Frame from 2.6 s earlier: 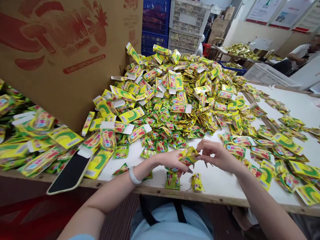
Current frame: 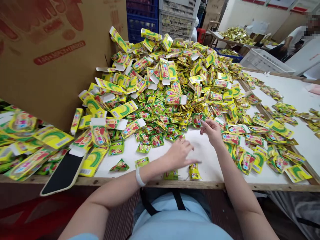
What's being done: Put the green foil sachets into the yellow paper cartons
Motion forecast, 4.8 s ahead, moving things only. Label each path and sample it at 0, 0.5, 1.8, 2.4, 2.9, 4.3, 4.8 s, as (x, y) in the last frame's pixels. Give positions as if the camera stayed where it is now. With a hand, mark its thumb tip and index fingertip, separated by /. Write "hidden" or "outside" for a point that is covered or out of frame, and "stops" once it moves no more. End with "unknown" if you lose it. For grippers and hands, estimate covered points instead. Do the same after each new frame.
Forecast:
yellow foil sachet: (194, 172) (182, 131) hidden hidden hidden hidden hidden
green foil sachet: (198, 121) (195, 131) (202, 124) (199, 126) (177, 140) hidden hidden
yellow paper carton: (132, 128) (132, 128) (137, 126) (134, 139) (171, 128) (178, 141) hidden
left hand: (197, 159)/(192, 151) (187, 134)/(186, 135) (135, 132)/(130, 123) (142, 131)/(137, 119) (176, 125)/(171, 116) (188, 153)/(188, 136) (92, 117)/(82, 112)
right hand: (203, 122)/(204, 124) (198, 129)/(198, 131) (200, 124)/(200, 127) (198, 127)/(198, 127) (176, 144)/(173, 140) (182, 147)/(176, 149) unknown

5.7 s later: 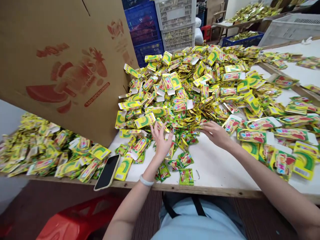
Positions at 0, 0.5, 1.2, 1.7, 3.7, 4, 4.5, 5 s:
yellow paper carton: (144, 146) (168, 146) (168, 151) (169, 146) (249, 148) stops
yellow foil sachet: hidden (213, 148) (189, 164) (211, 163) hidden hidden hidden hidden
yellow foil sachet: hidden hidden hidden (183, 156) (183, 157) (192, 157) (185, 154) (202, 151)
left hand: (171, 132)/(166, 124) (189, 163)/(186, 154) (195, 171)/(193, 157) (173, 147)/(164, 140) (178, 165)/(174, 164) (177, 155)/(174, 150) (187, 156)/(183, 148) (159, 132)/(167, 124)
right hand: (201, 130)/(198, 132) (218, 146)/(217, 148) (196, 167)/(202, 160) (210, 162)/(211, 165) (188, 155)/(190, 154) (191, 157)/(196, 157) (188, 158)/(191, 150) (202, 155)/(199, 156)

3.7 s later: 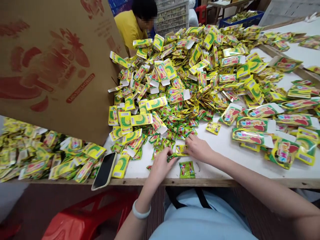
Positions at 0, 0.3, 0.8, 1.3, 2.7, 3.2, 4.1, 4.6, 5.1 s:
yellow foil sachet: (181, 151) (190, 151) (183, 148) (200, 144) (196, 156) hidden hidden hidden hidden
yellow paper carton: (158, 124) (158, 124) (158, 124) (159, 124) (188, 160) (194, 161) (271, 108) stops
yellow foil sachet: (213, 128) (213, 128) (213, 128) (213, 128) (213, 128) (213, 128) (204, 128) (202, 143) (193, 144)
left hand: (176, 159)/(172, 158) (175, 149)/(171, 145) (185, 151)/(181, 142) (154, 126)/(163, 117) (200, 167)/(196, 138) (207, 174)/(195, 139) (183, 140)/(186, 138) (186, 140)/(186, 135) (189, 136)/(185, 140)
right hand: (186, 148)/(188, 147) (190, 151)/(195, 150) (187, 152)/(189, 143) (201, 147)/(198, 149) (202, 156)/(193, 159) (200, 165)/(194, 169) (210, 127)/(208, 124) (203, 137)/(201, 138) (197, 136)/(193, 132)

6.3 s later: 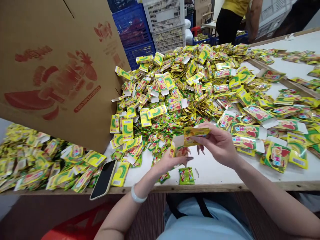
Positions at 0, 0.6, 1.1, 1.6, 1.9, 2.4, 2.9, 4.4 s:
yellow foil sachet: (196, 136) (193, 153) hidden hidden hidden hidden hidden hidden
yellow paper carton: (179, 148) (188, 167) (192, 170) (261, 123) stops
green foil sachet: hidden hidden hidden hidden hidden (176, 139) (187, 142) (191, 157)
yellow paper carton: (157, 111) (157, 111) (157, 111) (157, 111) (157, 111) (157, 111) (157, 111) (185, 159)
left hand: (190, 156)/(185, 152) (195, 184)/(191, 175) (204, 190)/(201, 182) (156, 139)/(159, 133) (162, 141)/(163, 134) (169, 136)/(173, 142) (182, 142)/(185, 141) (201, 173)/(193, 160)
right hand: (198, 140)/(195, 135) (193, 154)/(191, 153) (199, 170)/(194, 174) (202, 140)/(196, 131) (183, 142)/(181, 143) (186, 137)/(187, 139) (187, 150)/(185, 141) (195, 154)/(190, 160)

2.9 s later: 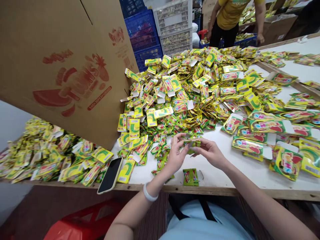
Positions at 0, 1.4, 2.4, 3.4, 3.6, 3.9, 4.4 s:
green foil sachet: (193, 143) (197, 158) hidden hidden hidden hidden hidden
yellow paper carton: (163, 112) (191, 159) (258, 127) hidden hidden hidden hidden
green foil sachet: hidden hidden hidden (188, 141) (194, 136) (207, 132) (208, 128)
yellow paper carton: (151, 118) (151, 118) (151, 118) (151, 118) (151, 118) (151, 116) (179, 134)
left hand: (187, 142)/(190, 142) (206, 174)/(198, 161) (191, 128)/(190, 123) (188, 138)/(188, 137) (188, 137)/(189, 134) (156, 120)/(147, 110) (184, 137)/(181, 136)
right hand: (193, 150)/(190, 142) (200, 155)/(195, 160) (222, 131)/(223, 127) (191, 140)/(193, 128) (192, 141)/(189, 135) (204, 135)/(204, 135) (206, 132)/(204, 129)

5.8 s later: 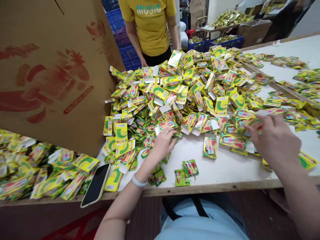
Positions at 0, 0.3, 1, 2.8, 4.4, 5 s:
yellow paper carton: hidden hidden hidden (169, 150) (249, 124) hidden
yellow foil sachet: hidden hidden hidden hidden (181, 132) (182, 139)

